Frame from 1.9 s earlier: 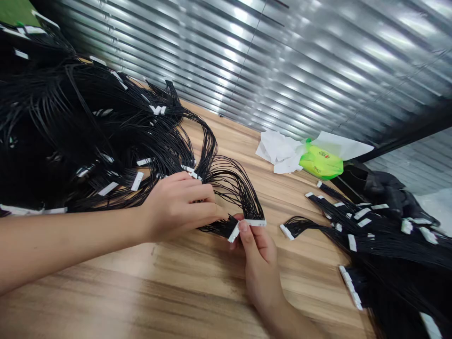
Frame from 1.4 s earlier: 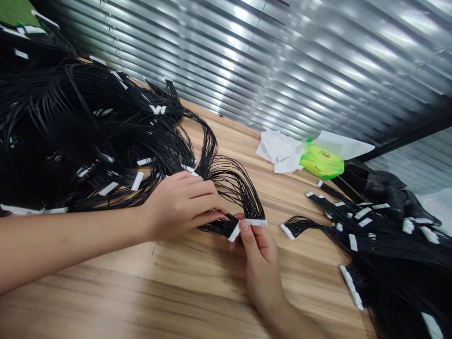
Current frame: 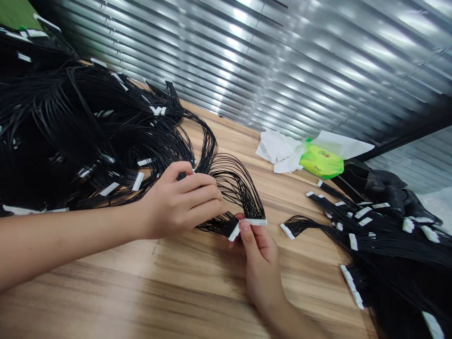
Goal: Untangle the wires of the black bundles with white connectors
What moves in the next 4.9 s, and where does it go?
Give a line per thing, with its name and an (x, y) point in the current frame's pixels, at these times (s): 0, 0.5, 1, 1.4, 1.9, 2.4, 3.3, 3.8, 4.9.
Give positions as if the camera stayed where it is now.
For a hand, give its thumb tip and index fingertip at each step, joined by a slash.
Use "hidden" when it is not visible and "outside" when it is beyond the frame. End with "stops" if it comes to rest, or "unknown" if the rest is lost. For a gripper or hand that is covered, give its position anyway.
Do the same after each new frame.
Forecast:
black wire bundle with white connectors: (233, 191) (235, 190) (234, 191) (238, 190) (233, 194) (231, 193) (231, 190) (278, 182) (275, 147)
left hand: (219, 200)/(222, 205) (215, 292)/(225, 286) (217, 272)/(222, 274) (222, 227)/(215, 220) (223, 209)/(221, 206) (220, 217)/(231, 212) (219, 217)/(232, 221) (216, 205)/(231, 204) (200, 165)/(190, 145)
right hand: (243, 220)/(231, 223) (258, 213)/(245, 214) (256, 215)/(244, 213) (253, 216)/(241, 216) (241, 221)/(229, 222) (235, 223)/(225, 237) (247, 217)/(234, 216) (322, 195)/(325, 195) (349, 151)/(342, 129)

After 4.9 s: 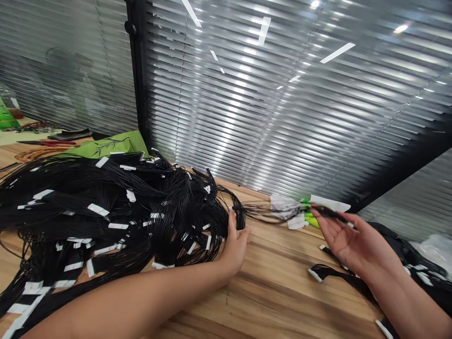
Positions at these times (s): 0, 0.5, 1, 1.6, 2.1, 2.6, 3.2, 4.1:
black wire bundle with white connectors: (293, 212) (210, 156) hidden hidden hidden hidden hidden hidden
black wire bundle with white connectors: hidden hidden hidden hidden hidden hidden (302, 221) (284, 224)
left hand: (247, 224)/(233, 210) (261, 247)/(266, 235) (269, 262)/(277, 260) (269, 282)/(277, 277) (269, 285)/(277, 279) (275, 284)/(280, 271) (278, 260)/(275, 266) (264, 253)/(281, 246)
right hand: (334, 216)/(326, 205) (233, 180)/(233, 173) unknown

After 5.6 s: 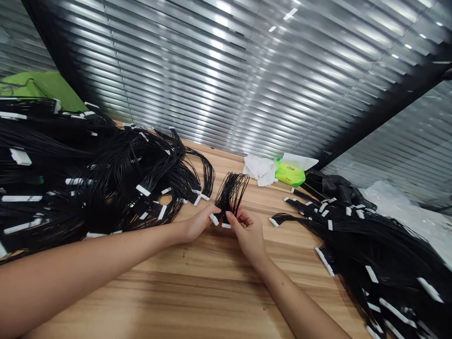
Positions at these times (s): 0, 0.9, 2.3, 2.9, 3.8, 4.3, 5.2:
black wire bundle with white connectors: (231, 194) (234, 194) (219, 194) (213, 196) (212, 198) (213, 201) (239, 196)
right hand: (227, 212)/(232, 223) (228, 215)/(220, 216) (230, 214)/(230, 202) (224, 218)/(224, 217) (220, 230)/(215, 232) (217, 232)/(209, 242) (243, 220)/(238, 226)

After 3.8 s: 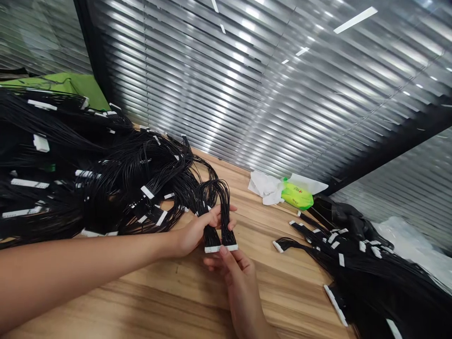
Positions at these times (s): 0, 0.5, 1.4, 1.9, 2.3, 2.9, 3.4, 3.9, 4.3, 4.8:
black wire bundle with white connectors: (217, 209) (217, 212) (244, 211) (256, 209) (242, 211) (246, 211) (245, 211) (254, 210) (254, 210) (249, 211)
left hand: (221, 223)/(234, 212) (222, 226)/(238, 215) (233, 227)/(230, 229) (227, 219)/(231, 214) (227, 236)/(234, 213) (230, 229)/(220, 237) (234, 229)/(231, 230) (224, 209)/(213, 225) (228, 217)/(217, 227) (226, 220)/(225, 221)
right hand: (222, 246)/(215, 247) (218, 248)/(207, 258) (247, 238)/(240, 245) (253, 237)/(244, 242) (246, 242)/(238, 249) (249, 240)/(242, 248) (249, 238)/(241, 247) (256, 236)/(250, 243) (256, 238)/(249, 244) (254, 243)/(247, 252)

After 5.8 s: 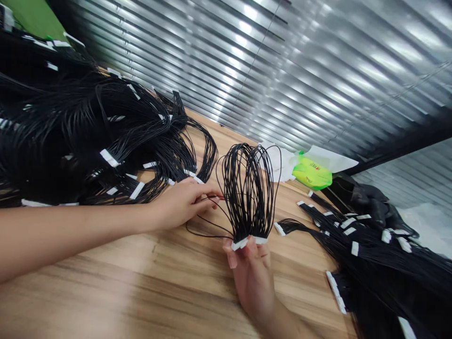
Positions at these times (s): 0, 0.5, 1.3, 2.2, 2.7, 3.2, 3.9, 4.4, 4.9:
black wire bundle with white connectors: (247, 191) (241, 191) (238, 193) (237, 192) (248, 191) (251, 190) (249, 191) (249, 192) (245, 193)
left hand: (214, 198)/(220, 198) (205, 184)/(216, 189) (213, 185)/(228, 188) (217, 189)/(223, 196) (216, 192)/(219, 192) (217, 194)/(220, 191) (221, 214)/(218, 211) (220, 209)/(225, 208) (218, 212)/(229, 213)
right hand: (250, 237)/(240, 244) (243, 230)/(233, 237) (239, 234)/(229, 245) (240, 231)/(230, 238) (246, 227)/(238, 236) (248, 224)/(241, 233) stops

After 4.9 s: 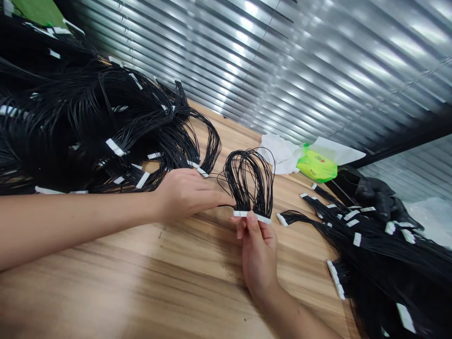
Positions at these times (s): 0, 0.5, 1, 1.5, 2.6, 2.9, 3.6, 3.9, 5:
black wire bundle with white connectors: (249, 183) (243, 184) (239, 185) (242, 183) (251, 190) (272, 179) (246, 186) (267, 179) (252, 182)
left hand: (221, 201)/(232, 202) (216, 200)/(230, 206) (223, 204)/(221, 202) (227, 206)/(216, 200) (218, 175)/(220, 173) (202, 168)/(207, 157) (213, 183)/(221, 177) (212, 174)/(211, 172) unknown
right hand: (250, 212)/(241, 220) (248, 212)/(239, 221) (243, 215)/(235, 224) (246, 216)/(238, 225) (254, 243)/(242, 245) (270, 212)/(259, 220) (252, 231)/(245, 235) (265, 219)/(257, 226) (254, 227)/(246, 227)

